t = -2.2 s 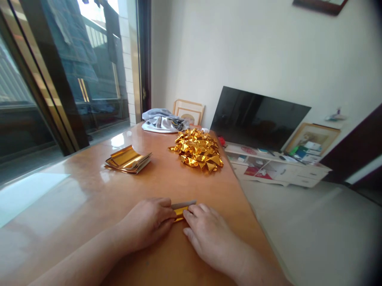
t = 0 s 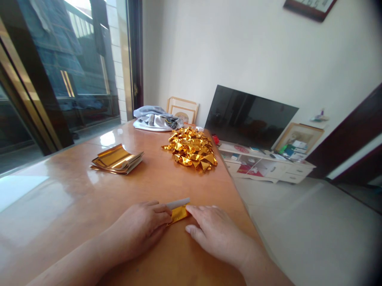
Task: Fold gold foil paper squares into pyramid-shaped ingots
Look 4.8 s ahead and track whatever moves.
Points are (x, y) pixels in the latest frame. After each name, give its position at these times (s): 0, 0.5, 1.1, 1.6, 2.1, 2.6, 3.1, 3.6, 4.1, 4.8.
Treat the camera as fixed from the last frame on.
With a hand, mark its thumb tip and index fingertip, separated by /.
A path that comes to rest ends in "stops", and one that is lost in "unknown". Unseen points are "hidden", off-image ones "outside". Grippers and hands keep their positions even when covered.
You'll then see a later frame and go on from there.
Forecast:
gold foil paper sheet: (178, 211) (176, 212) (177, 213) (178, 213) (178, 212) (177, 212) (169, 218) (176, 213) (176, 213) (166, 219)
left hand: (169, 224)/(176, 229) (165, 217)/(168, 219) (165, 221)/(171, 224) (162, 220)/(172, 223) (159, 216)/(168, 219) (166, 221)/(169, 219) (159, 214)/(169, 218) (161, 219)/(168, 218) (161, 221)/(167, 217) (158, 218)/(168, 218)
right hand: (190, 229)/(189, 220) (188, 214)/(189, 219) (188, 213)/(188, 214) (191, 213)/(191, 208) (192, 212)/(192, 216) (187, 214)/(190, 215) (170, 223)/(174, 219) (185, 215)/(192, 215) (198, 202)/(199, 206) (173, 226)/(172, 223)

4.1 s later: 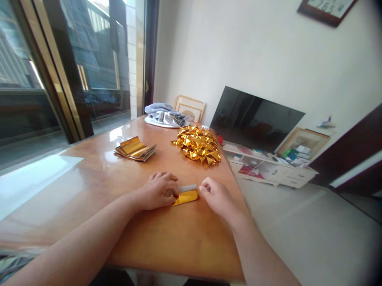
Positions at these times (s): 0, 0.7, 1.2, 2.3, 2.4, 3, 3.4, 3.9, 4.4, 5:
gold foil paper sheet: (185, 195) (177, 199) (175, 197) (178, 194) (178, 193) (184, 192) stops
left hand: (173, 201)/(178, 198) (170, 197)/(178, 199) (168, 203)/(177, 199) (169, 196)/(172, 197) (172, 195)/(172, 196) (173, 194)/(172, 196) (174, 193)/(172, 196) (173, 194)/(172, 196) (170, 190)/(173, 194) (174, 194)/(175, 194)
right hand: (203, 189)/(204, 192) (183, 204)/(181, 202) (179, 201)/(179, 200) (182, 198)/(183, 200) (182, 198)/(183, 198) (185, 207)/(178, 206) (186, 210)/(180, 204) stops

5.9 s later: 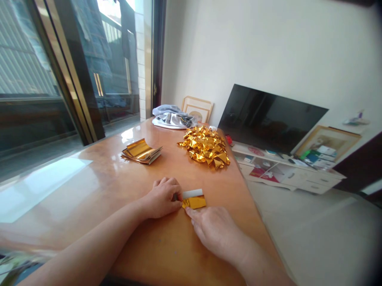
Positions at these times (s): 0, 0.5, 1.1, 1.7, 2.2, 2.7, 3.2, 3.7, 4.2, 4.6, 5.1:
left hand: (179, 203)/(180, 202) (173, 196)/(177, 194) (181, 199)/(181, 197) (183, 202)/(186, 206) (185, 206)/(189, 203) (187, 207)/(189, 208) (187, 211)/(191, 209) (187, 211)/(190, 206) (189, 207)/(192, 205) (189, 204)/(190, 205) (189, 206)/(190, 207)
right hand: (193, 218)/(189, 217) (195, 218)/(190, 220) (194, 212)/(188, 214) (199, 194)/(201, 197) (198, 195)/(201, 193) (199, 196)/(200, 193) (201, 198)/(202, 196) (199, 203)/(201, 210) (199, 202)/(201, 208) (197, 201)/(202, 209) (204, 207)/(199, 208)

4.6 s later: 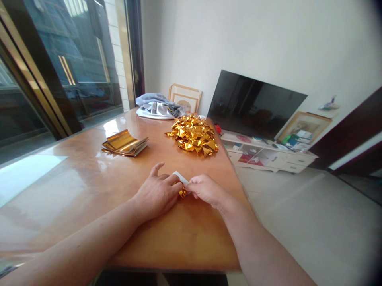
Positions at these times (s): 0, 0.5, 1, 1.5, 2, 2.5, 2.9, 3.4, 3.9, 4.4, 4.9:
right hand: (186, 188)/(191, 195) (193, 193)/(188, 194) (193, 196)/(188, 197) (194, 196)/(188, 197) (188, 195)/(190, 196) (189, 192)/(191, 196) (189, 193)/(191, 196) (190, 192)/(191, 192) (193, 193)/(190, 192) (184, 194)/(189, 192) (190, 195)/(190, 192)

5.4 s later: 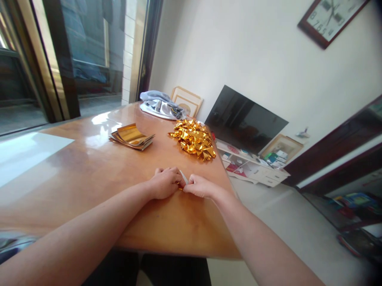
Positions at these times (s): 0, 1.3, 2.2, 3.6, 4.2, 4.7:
gold foil paper sheet: (183, 182) (180, 182) (185, 188) (129, 285) outside outside
left hand: (178, 185)/(184, 190) (176, 176)/(172, 175) (174, 177)/(183, 181) (137, 281)/(128, 279) outside outside
right hand: (186, 191)/(190, 190) (185, 188)/(188, 188) (194, 205)/(195, 204) outside/(149, 281) outside outside

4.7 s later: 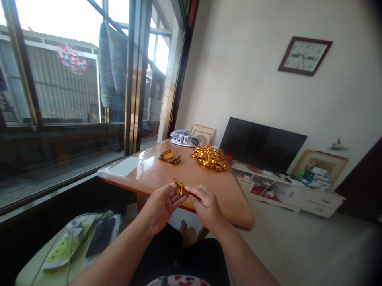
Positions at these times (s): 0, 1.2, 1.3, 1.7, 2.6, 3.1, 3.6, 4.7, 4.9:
gold foil paper sheet: (180, 188) (180, 190) (181, 189) (182, 193) (185, 196) (187, 197) (187, 200) (185, 200) (186, 197)
left hand: (178, 187)/(179, 185) (179, 188)/(179, 186) (180, 187)/(179, 184) (181, 186)/(181, 184) (186, 188)/(187, 187) (189, 191)/(190, 195) (188, 191)/(188, 192) (180, 183)/(183, 194) (193, 197)/(193, 205)
right hand: (191, 196)/(184, 188) (194, 195)/(190, 189) (194, 193)/(189, 193) (192, 197)/(189, 200) (199, 201)/(193, 206) (196, 198)/(194, 204) (196, 200)/(195, 208) (196, 203)/(195, 211) (196, 199)/(195, 207)

